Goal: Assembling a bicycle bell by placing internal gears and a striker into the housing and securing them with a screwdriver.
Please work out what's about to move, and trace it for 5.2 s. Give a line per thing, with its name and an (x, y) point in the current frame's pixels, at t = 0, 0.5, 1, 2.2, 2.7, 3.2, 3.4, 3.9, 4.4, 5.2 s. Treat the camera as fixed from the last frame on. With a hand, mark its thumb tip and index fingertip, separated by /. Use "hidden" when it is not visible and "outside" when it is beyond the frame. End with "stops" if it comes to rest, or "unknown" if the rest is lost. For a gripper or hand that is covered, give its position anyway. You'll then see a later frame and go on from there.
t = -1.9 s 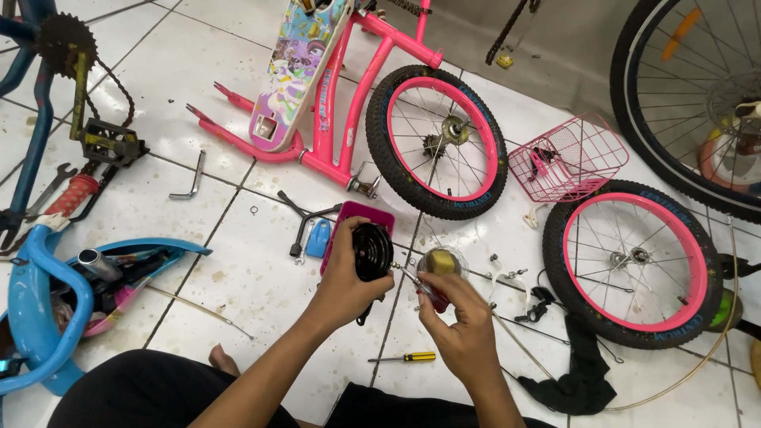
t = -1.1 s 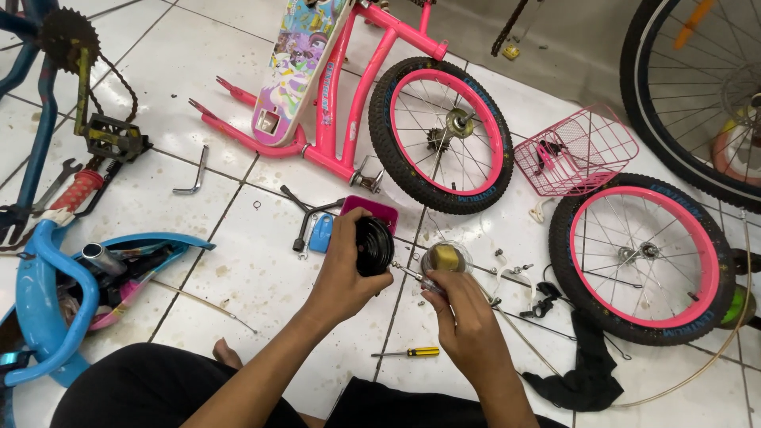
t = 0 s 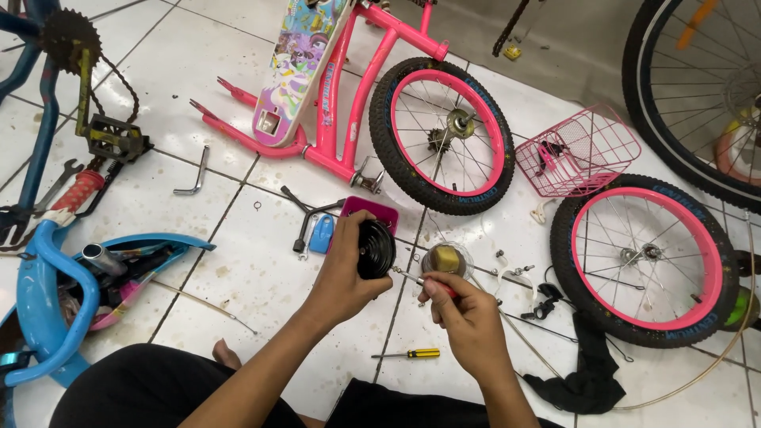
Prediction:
black round bell housing with lever: (375, 250) (376, 250) (375, 248) (373, 252) (375, 254) (378, 254) (379, 255) (392, 259) (398, 264) (392, 275)
red-handled screwdriver: (428, 284) (427, 292) (424, 286) (400, 303) (382, 319) stops
small silver screw: (396, 270) (396, 272) (395, 268) hidden hidden hidden hidden hidden (419, 272) (437, 272)
left hand: (383, 279)/(373, 217) (383, 281)/(376, 218) (383, 279)/(374, 218) (391, 274)/(372, 222) (390, 278)/(377, 225) (385, 282)/(382, 224) (385, 285)/(386, 223) (393, 289)/(406, 227) (394, 301)/(424, 231) (384, 313)/(424, 242)
right hand: (431, 289)/(420, 280) (415, 295)/(414, 289) (421, 288)/(417, 278) (395, 314)/(401, 302) (405, 306)/(403, 293) (411, 315)/(404, 313) (399, 324)/(397, 316) (443, 271)/(446, 254) (426, 283)/(420, 271) (441, 287)/(446, 273)

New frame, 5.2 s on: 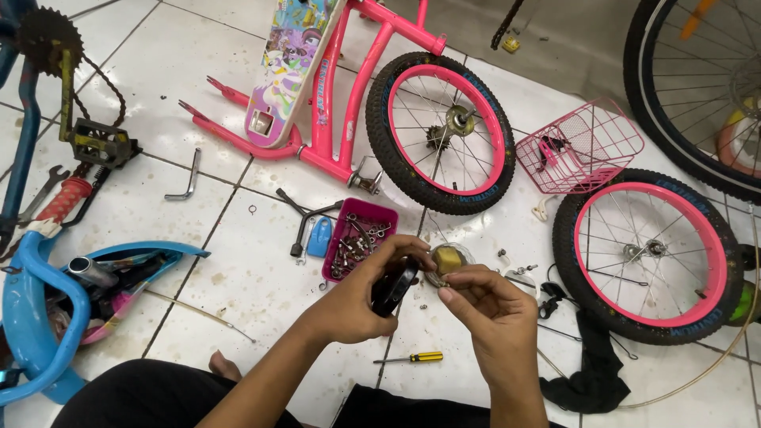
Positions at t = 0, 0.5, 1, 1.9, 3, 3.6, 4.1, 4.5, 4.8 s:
small silver screw: (440, 282) (427, 298) (422, 296) (421, 292) (416, 292) (416, 290) stops
left hand: (386, 326)/(426, 252) (411, 329)/(425, 254) (416, 322)/(421, 247) (418, 311)/(414, 241) (416, 308)/(411, 243) (412, 309)/(411, 240) (413, 306)/(409, 243) (418, 300)/(408, 241) (414, 305)/(409, 241)
right hand: (444, 298)/(449, 283) (430, 309)/(431, 297) (425, 312)/(423, 299) (420, 307)/(421, 292) (418, 304)/(419, 295) (419, 306)/(417, 293) (417, 306)/(418, 291) (414, 296)/(417, 295) (416, 289)/(415, 304)

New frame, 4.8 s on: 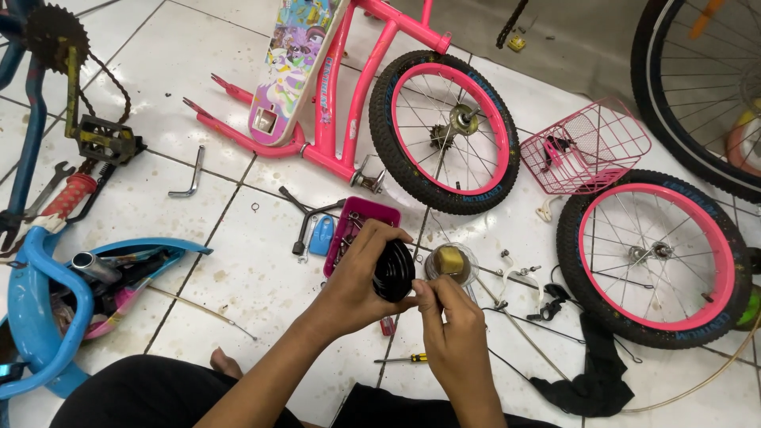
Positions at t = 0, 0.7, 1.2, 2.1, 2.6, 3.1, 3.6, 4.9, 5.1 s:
black round bell housing with lever: (392, 271) (388, 266) (388, 267) (381, 261) (376, 257) stops
red-handled screwdriver: (388, 325) (388, 325) (388, 325) (381, 320) (451, 292) (427, 279) (434, 280) stops
small silver screw: (411, 286) (410, 281) (410, 282) (403, 275) (400, 271) (397, 261) (402, 262) stops
left hand: (415, 304)/(409, 239) (413, 299)/(403, 236) (411, 299)/(403, 236) (407, 296)/(393, 233) (395, 283)/(388, 228) (393, 279)/(382, 223) (399, 286)/(395, 229) (400, 278)/(403, 256) (400, 278)/(401, 256)
right hand: (416, 288)/(416, 303) (414, 295)/(414, 282) (414, 295)/(414, 286) (376, 333)/(379, 310) (469, 303)/(449, 281) (441, 289)/(425, 271) (435, 293)/(426, 273) (438, 286)/(440, 268) (437, 288)/(433, 270)

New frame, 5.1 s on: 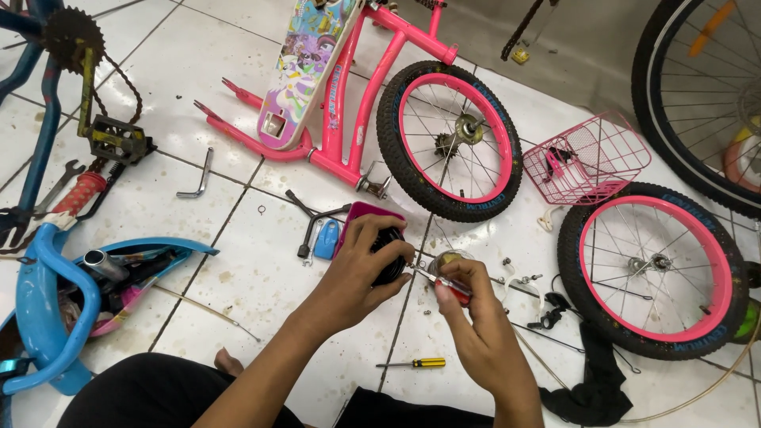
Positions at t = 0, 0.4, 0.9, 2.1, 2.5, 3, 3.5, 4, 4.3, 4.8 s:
black round bell housing with lever: (386, 256) (387, 256) (386, 257) (389, 261) (385, 254) (385, 256) (387, 258) (394, 261) (397, 263) (401, 268)
red-handled screwdriver: (445, 285) (442, 281) (447, 280) (449, 274) (439, 280) (438, 278) (445, 273) (474, 267) (482, 320) (460, 308)
left hand: (407, 281)/(409, 259) (407, 280)/(408, 258) (406, 281)/(408, 258) (409, 285)/(411, 264) (406, 279)/(405, 259) (405, 282)/(406, 257) (406, 281)/(407, 259) (416, 288)/(416, 266) (418, 290)/(418, 266) (414, 294)/(423, 229)
right hand: (444, 292)/(440, 274) (446, 302)/(449, 266) (437, 283)/(444, 287) (447, 274)/(448, 266) (436, 292)/(432, 272) (434, 306)/(434, 266) (435, 278)/(445, 270) (489, 265)/(483, 252) (487, 284)/(476, 277) (421, 286)/(422, 278)

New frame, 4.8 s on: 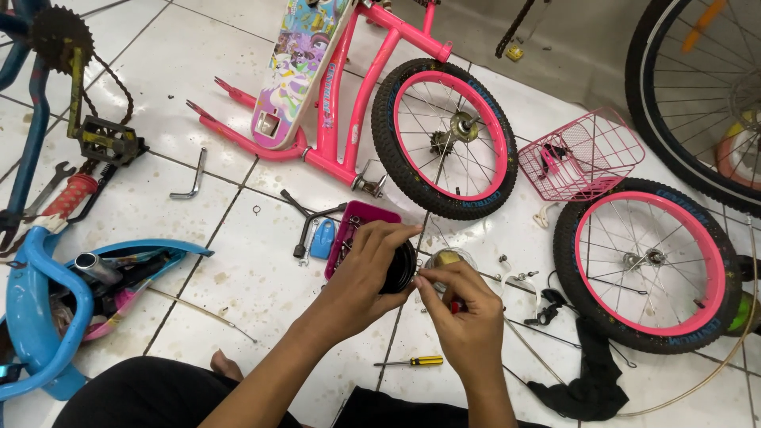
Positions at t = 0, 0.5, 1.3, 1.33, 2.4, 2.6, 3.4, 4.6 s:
left hand: (410, 293)/(419, 227) (410, 294)/(424, 234) (408, 291)/(423, 237) (407, 291)/(424, 238) (400, 300)/(421, 241) (398, 296)/(423, 241) (401, 310)/(435, 250) (391, 301)/(428, 244)
right hand: (417, 285)/(418, 277) (425, 276)/(419, 283) (415, 286)/(420, 274) (415, 286)/(420, 275) (416, 292)/(420, 283) (414, 292)/(418, 285) (424, 302)/(428, 294) (413, 300)/(415, 291)

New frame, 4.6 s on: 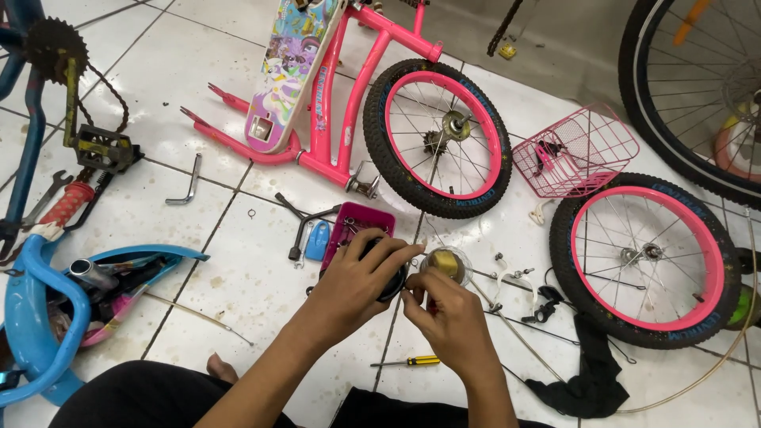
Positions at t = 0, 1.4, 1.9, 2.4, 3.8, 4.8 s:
black round bell housing with lever: (385, 271) (406, 277) (395, 285) (406, 283) (385, 272) (379, 269)
left hand: (386, 304)/(419, 245) (388, 254)/(396, 246) (369, 260)/(382, 259) (387, 253)/(391, 252) (383, 256)/(386, 252) (376, 260)/(379, 248)
right hand: (406, 301)/(408, 293) (429, 271)/(425, 265) (415, 278)/(411, 274) (427, 272)/(423, 271) (441, 259)/(414, 267) (428, 320)/(422, 316)

